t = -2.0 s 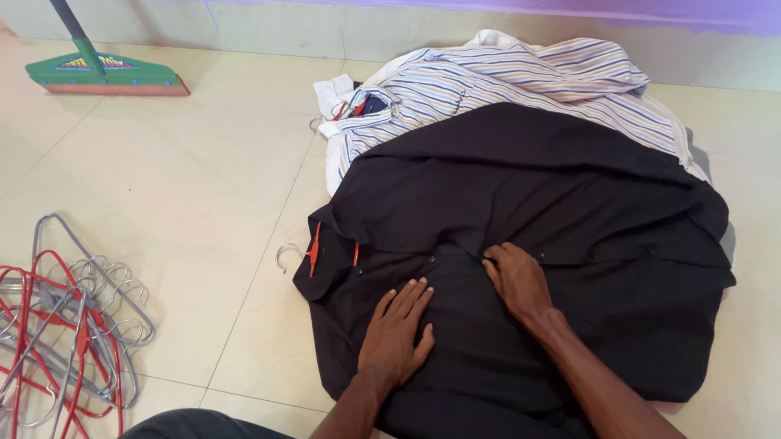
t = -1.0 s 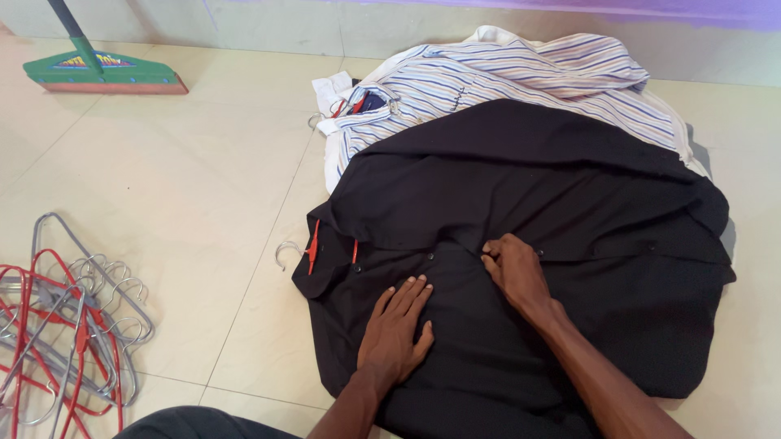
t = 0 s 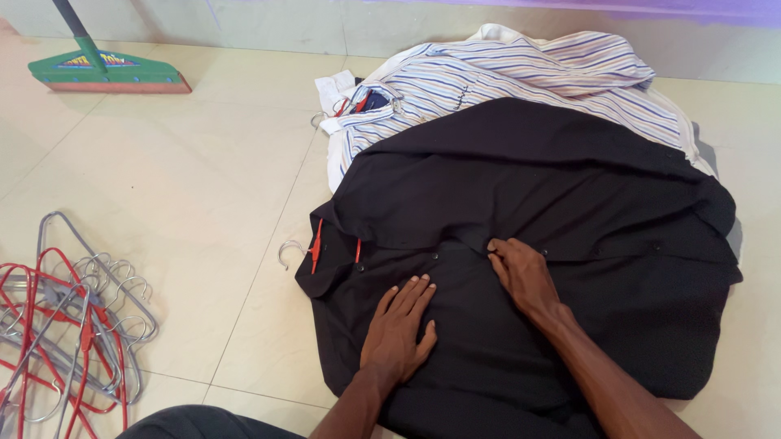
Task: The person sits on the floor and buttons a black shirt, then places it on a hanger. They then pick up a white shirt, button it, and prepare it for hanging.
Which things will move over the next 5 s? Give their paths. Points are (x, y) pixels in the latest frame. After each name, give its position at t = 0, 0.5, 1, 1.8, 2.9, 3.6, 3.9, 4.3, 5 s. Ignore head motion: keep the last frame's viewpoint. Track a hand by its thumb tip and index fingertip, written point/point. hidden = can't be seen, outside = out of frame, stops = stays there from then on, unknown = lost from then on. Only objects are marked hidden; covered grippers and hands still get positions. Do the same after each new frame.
right hand: (491, 257)/(491, 247) (491, 254)/(492, 249) (493, 257)/(497, 253) (488, 261)/(492, 256) (472, 255)/(482, 233) (453, 219)/(455, 209) (445, 255)/(449, 246) (444, 257)/(448, 253) (433, 261)/(434, 256)

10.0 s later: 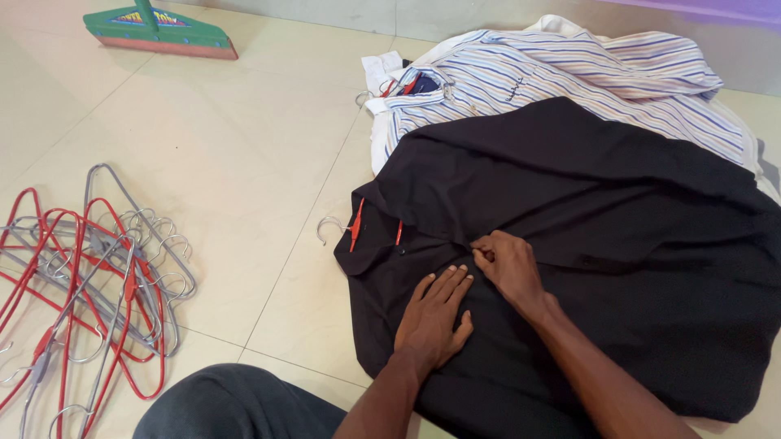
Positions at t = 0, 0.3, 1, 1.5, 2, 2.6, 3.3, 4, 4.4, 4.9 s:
black button-up shirt on a red hanger: (566, 257) (566, 258) (564, 257) (564, 259) (562, 260) (561, 264) (553, 263) (550, 265) (529, 269) (517, 270)
left hand: (469, 314)/(470, 277) (469, 315)/(469, 278) (469, 315)/(467, 277) (468, 315)/(468, 278) (468, 316)/(466, 280) (462, 316)/(470, 281) (392, 237)/(382, 232) (404, 210)/(352, 193) (371, 206)/(346, 192) (385, 201)/(369, 195)
right hand: (474, 252)/(473, 241) (475, 251)/(481, 245) (477, 253)/(480, 246) (478, 252)/(481, 244) (473, 255)/(482, 247) (481, 275)/(483, 247) (484, 299)/(477, 270) (484, 301)/(474, 267) (462, 292)/(458, 266) (408, 235)/(420, 218)

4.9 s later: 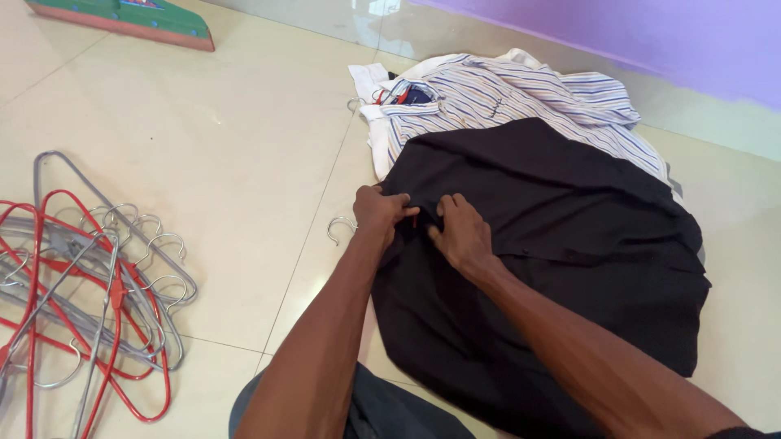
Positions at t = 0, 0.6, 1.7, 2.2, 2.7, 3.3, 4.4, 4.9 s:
black button-up shirt on a red hanger: (531, 259) (537, 250) (534, 238) stops
left hand: (404, 197)/(383, 191) (404, 202)/(389, 194) (388, 199)/(388, 192) (389, 203)/(390, 195) (390, 198)/(391, 190) (397, 205)/(393, 190) stops
right hand: (431, 229)/(443, 214) (455, 226)/(455, 222) (437, 238)/(438, 231) (433, 238)/(437, 233) (436, 239)/(436, 231) (434, 240)/(437, 235) (438, 237)/(438, 237) (440, 235)/(442, 234)

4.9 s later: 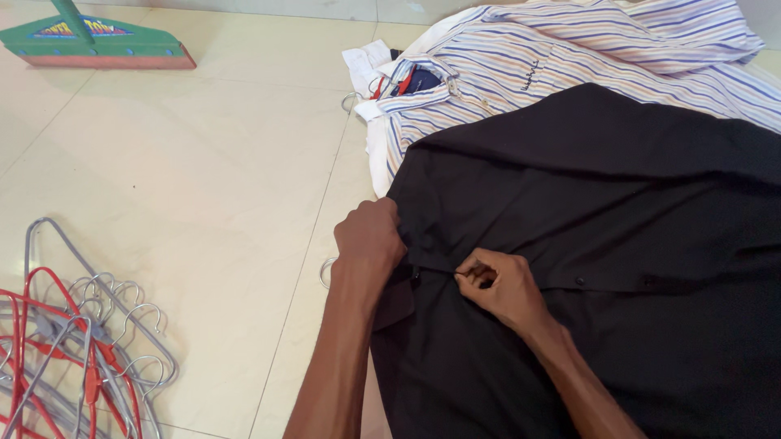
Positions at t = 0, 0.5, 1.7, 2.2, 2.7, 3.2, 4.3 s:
black button-up shirt on a red hanger: (589, 276) (589, 276) (593, 275) (624, 296) (624, 295) (635, 300) (632, 299)
left hand: (392, 239)/(389, 224) (386, 237)/(388, 226) (422, 277)/(399, 252) (401, 280)/(377, 238) (400, 273)/(393, 275) (404, 282)/(387, 282) (408, 279)/(405, 277)
right hand: (457, 276)/(460, 275) (456, 276)/(457, 270) (455, 272)/(456, 264) (429, 290)/(432, 246) (420, 257)/(432, 256) (398, 269)/(438, 261) (424, 288)/(424, 284)

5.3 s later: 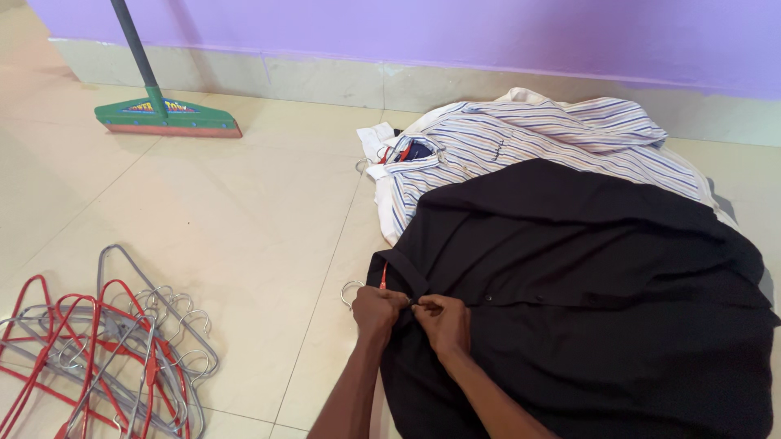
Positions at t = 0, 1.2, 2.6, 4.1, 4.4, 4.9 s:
left hand: (403, 299)/(403, 296) (408, 294)/(395, 307) (415, 296)/(400, 286) (423, 313)/(407, 303) (424, 313)/(410, 302) (357, 279)/(341, 269)
right hand: (414, 306)/(420, 299) (417, 306)/(419, 306) (423, 299)/(420, 302) (431, 305)/(428, 307) stops

